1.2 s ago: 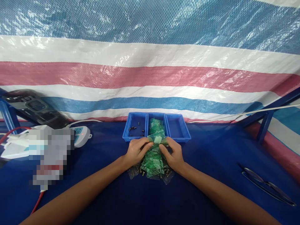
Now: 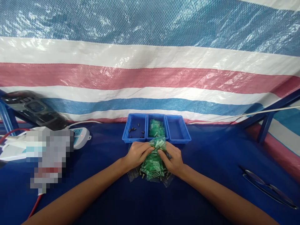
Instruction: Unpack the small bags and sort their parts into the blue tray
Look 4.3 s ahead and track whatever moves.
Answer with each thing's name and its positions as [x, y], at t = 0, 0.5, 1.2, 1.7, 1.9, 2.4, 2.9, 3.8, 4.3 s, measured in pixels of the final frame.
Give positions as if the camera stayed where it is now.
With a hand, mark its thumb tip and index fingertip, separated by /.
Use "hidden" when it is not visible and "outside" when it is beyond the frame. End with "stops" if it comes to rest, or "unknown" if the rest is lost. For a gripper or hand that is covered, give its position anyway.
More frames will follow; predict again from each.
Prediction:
small green plastic bag: [158, 144] [157, 147] [156, 145] [162, 129] [161, 130] [157, 133] stops
small black metal connector part: hidden hidden hidden hidden hidden hidden [169, 148] [157, 145] [158, 144]
left hand: [153, 149]/[150, 153] [154, 151]/[156, 148] [149, 147]/[151, 151] [148, 145]/[148, 153] [149, 146]/[148, 153] [149, 145]/[148, 153] [149, 146]/[148, 153] [153, 147]/[156, 145] [153, 147]/[158, 143]
right hand: [160, 152]/[158, 153] [160, 151]/[159, 154] [160, 152]/[159, 157] [169, 133]/[168, 137] [170, 130]/[167, 132] [169, 140]/[169, 144] [171, 150]/[171, 151] [160, 148]/[157, 144] [158, 149]/[160, 142]

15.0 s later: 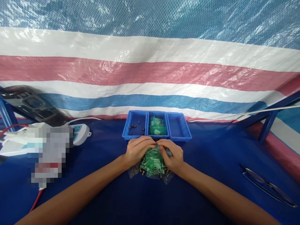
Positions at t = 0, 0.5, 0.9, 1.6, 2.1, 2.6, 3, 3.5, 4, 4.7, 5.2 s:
right hand: [162, 147]/[158, 144] [160, 147]/[157, 143] [160, 146]/[158, 143] [162, 145]/[161, 150] stops

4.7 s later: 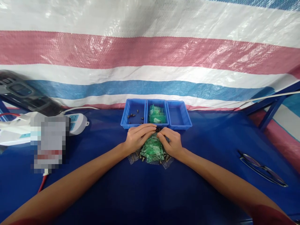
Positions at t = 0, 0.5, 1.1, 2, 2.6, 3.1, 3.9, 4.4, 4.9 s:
right hand: [160, 135]/[158, 140] [160, 135]/[158, 138] [160, 135]/[157, 137] [159, 135]/[155, 133] [158, 135]/[155, 133] [159, 135]/[155, 133] [159, 134]/[156, 132] stops

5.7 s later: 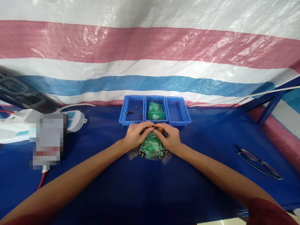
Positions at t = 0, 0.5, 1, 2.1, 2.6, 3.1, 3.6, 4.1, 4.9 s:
left hand: [152, 129]/[154, 125] [153, 130]/[155, 127] [151, 130]/[154, 128] [151, 130]/[151, 133] [152, 130]/[151, 133] [152, 131]/[152, 133] [152, 130]/[157, 126] stops
right hand: [155, 131]/[154, 127] [158, 130]/[156, 127] [157, 130]/[154, 129] [154, 133]/[153, 129] [154, 134]/[153, 130] [155, 135]/[156, 136] [159, 130]/[159, 133] [159, 130]/[159, 133] [160, 129]/[159, 130]

